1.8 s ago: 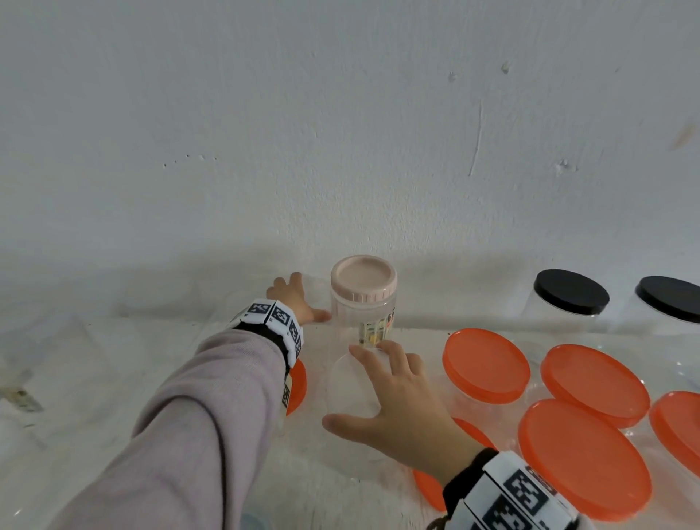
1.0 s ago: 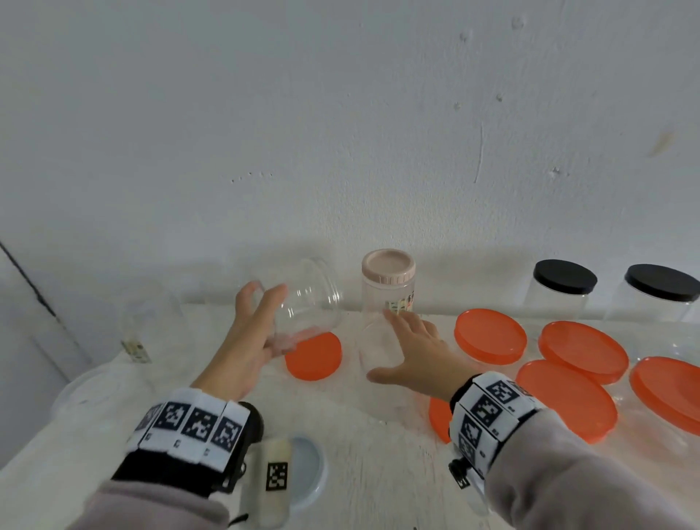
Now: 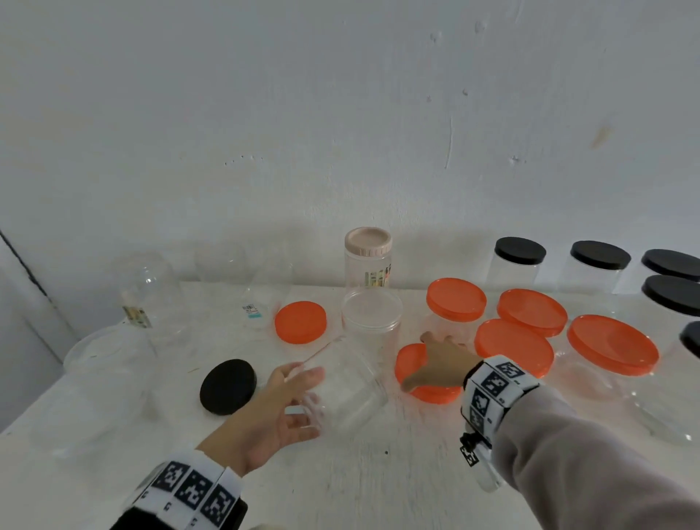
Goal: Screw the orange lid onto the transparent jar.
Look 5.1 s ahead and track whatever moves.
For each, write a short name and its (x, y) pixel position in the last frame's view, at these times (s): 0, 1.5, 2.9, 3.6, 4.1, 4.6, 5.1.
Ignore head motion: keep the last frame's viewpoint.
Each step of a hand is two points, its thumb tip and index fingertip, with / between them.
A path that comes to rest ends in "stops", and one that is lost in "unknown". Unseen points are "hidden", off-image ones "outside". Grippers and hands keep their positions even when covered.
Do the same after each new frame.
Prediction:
short wide transparent jar: (341, 388) (396, 427) (396, 428) stops
large orange lid: (429, 373) (406, 390) (401, 394) stops
left hand: (328, 378)/(316, 371) (398, 452)/(398, 391) (406, 448)/(386, 382) (406, 451)/(386, 382) (405, 449)/(379, 374) (407, 449)/(389, 383) (405, 450)/(389, 386)
right hand: (401, 389)/(423, 339) (405, 431)/(369, 347) (372, 423)/(381, 359) (387, 434)/(357, 357) (383, 430)/(365, 354) (369, 421)/(368, 360) (363, 420)/(361, 363)

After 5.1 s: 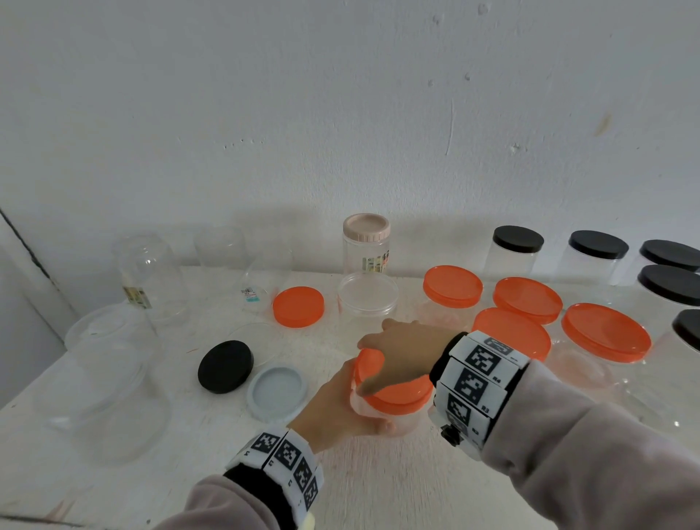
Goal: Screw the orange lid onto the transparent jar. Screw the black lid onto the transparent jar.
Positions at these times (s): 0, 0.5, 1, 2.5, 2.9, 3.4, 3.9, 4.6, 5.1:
short wide transparent jar: (388, 412) (389, 412) (389, 412) (388, 415) (389, 405) (428, 361) stops
large orange lid: (394, 380) (394, 379) (394, 379) (389, 380) (391, 368) (435, 331) stops
black lid: (225, 366) (225, 366) (225, 366) (225, 366) (234, 355) (229, 352) (224, 351) (219, 348) (216, 347)
tall transparent jar with teal sticker: (265, 266) (265, 266) (265, 266) (265, 266) (265, 266) (265, 266) (265, 266) (264, 267) (249, 282)
left hand: (396, 428)/(383, 367) (398, 428)/(374, 357) (398, 427)/(379, 358) (317, 375)/(304, 338) (258, 359)/(234, 334) (254, 359)/(235, 331) (252, 358)/(234, 331) (256, 361)/(239, 329) (246, 356)/(228, 327)
right hand: (356, 398)/(356, 345) (367, 411)/(358, 343) (379, 411)/(356, 346) (360, 406)/(369, 336) (365, 396)/(376, 331) (377, 320)/(376, 282) (259, 291)/(275, 275) (237, 279)/(283, 260) (243, 275)/(252, 287)

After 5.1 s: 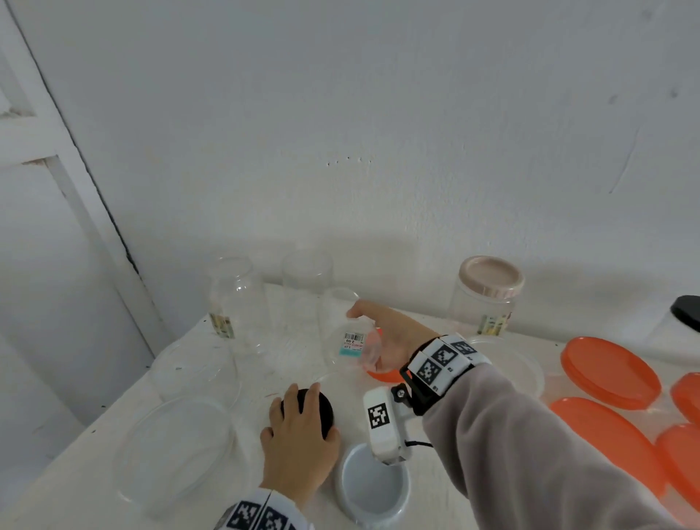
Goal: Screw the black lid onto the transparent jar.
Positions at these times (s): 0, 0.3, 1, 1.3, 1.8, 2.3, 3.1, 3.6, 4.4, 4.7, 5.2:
black lid: (307, 414) (298, 410) (382, 407) (453, 402) (538, 444) (599, 489) (594, 512) (569, 510) (569, 516) stops
tall transparent jar with teal sticker: (347, 330) (354, 360) (464, 478) (469, 488) (476, 483) outside outside outside stops
left hand: (333, 418)/(314, 376) (319, 407)/(291, 371) (388, 369)/(385, 380) (454, 365)/(437, 357) (539, 432)/(476, 360) (590, 493)/(521, 377) outside/(510, 395) outside/(494, 417) outside/(492, 423) outside/(500, 427) outside/(497, 426)
right hand: (342, 322)/(348, 335) (364, 348)/(357, 363) (494, 515)/(467, 486) outside/(472, 445) outside/(478, 441) outside/(508, 420) outside/(521, 410) (528, 524)/(476, 414) (536, 529)/(466, 427) (493, 509)/(517, 446) (492, 513)/(507, 438)

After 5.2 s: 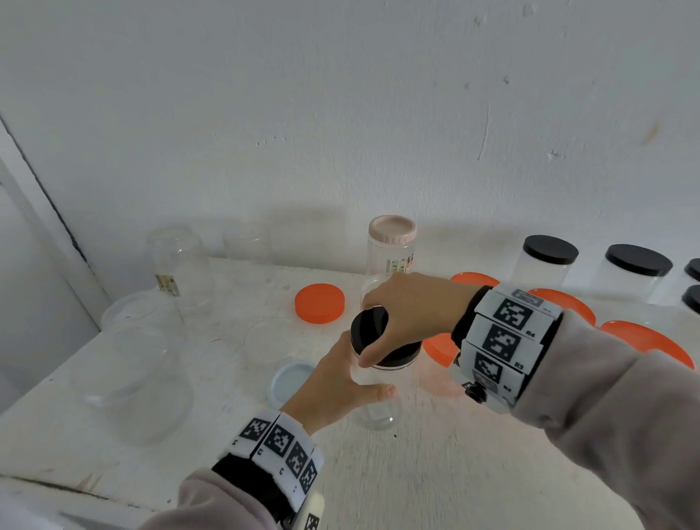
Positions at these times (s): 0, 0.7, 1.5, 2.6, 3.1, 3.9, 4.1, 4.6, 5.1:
right hand: (354, 363)/(377, 326) (370, 371)/(373, 324) (365, 368)/(370, 325) (354, 366)/(383, 325) (354, 364)/(370, 325) (387, 377)/(342, 326) (371, 372)/(348, 325) (378, 374)/(346, 326) (383, 376)/(343, 328)

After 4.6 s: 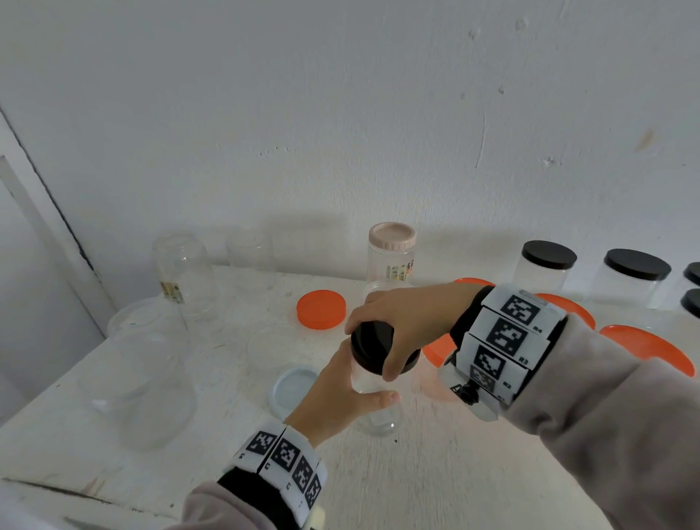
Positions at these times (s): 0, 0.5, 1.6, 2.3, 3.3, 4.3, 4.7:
black lid: (385, 346) (385, 348) (385, 348) (381, 351) (390, 345) (356, 318) (366, 322)
tall transparent jar with teal sticker: (380, 393) (379, 394) (379, 394) (380, 396) (389, 398) (353, 366) (363, 370)
left hand: (401, 391)/(375, 334) (400, 391)/(375, 335) (402, 392)/(376, 337) (403, 393)/(377, 333) (276, 317)/(257, 288) (178, 318)/(154, 287) (176, 333)/(165, 285)
right hand: (376, 378)/(345, 331) (381, 379)/(342, 332) (377, 379)/(347, 329) (353, 368)/(356, 322) (352, 362)/(360, 308) (354, 365)/(347, 309) (346, 366)/(350, 310)

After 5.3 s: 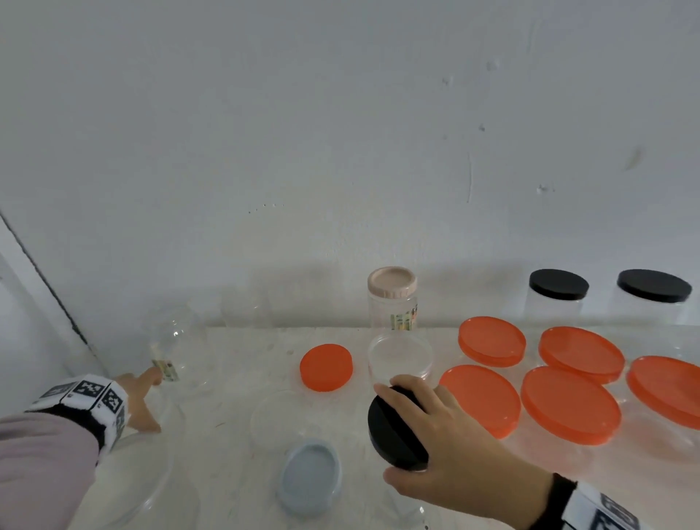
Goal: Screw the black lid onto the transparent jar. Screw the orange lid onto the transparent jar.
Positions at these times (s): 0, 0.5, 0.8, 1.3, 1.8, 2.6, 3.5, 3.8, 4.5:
black lid: (402, 429) (622, 450) outside (688, 418) (686, 427) stops
tall transparent jar with teal sticker: (402, 488) (582, 510) (681, 489) (667, 488) (657, 485) hidden hidden hidden hidden
round transparent jar: (142, 410) (231, 332) (289, 331) (287, 387) (293, 458) (249, 465) (261, 445) (276, 464) (375, 495)
small orange lid: (326, 367) (326, 367) (326, 367) (326, 367) (326, 367) (326, 365) (317, 362) (307, 367) (379, 403)
left hand: (168, 432)/(162, 374) (214, 357)/(208, 293) (282, 344)/(254, 266) (285, 378)/(239, 344) (273, 440)/(280, 448) (251, 499)/(252, 478) (273, 473)/(265, 448) (294, 511)/(295, 434) outside/(366, 433)
right hand: (381, 473)/(368, 383) (589, 509)/(552, 395) (659, 464)/(645, 376) (631, 444)/(634, 374) (406, 439)/(395, 381) (308, 396)/(321, 364) (298, 379)/(330, 341) (279, 380)/(324, 346) (359, 438)/(367, 366)

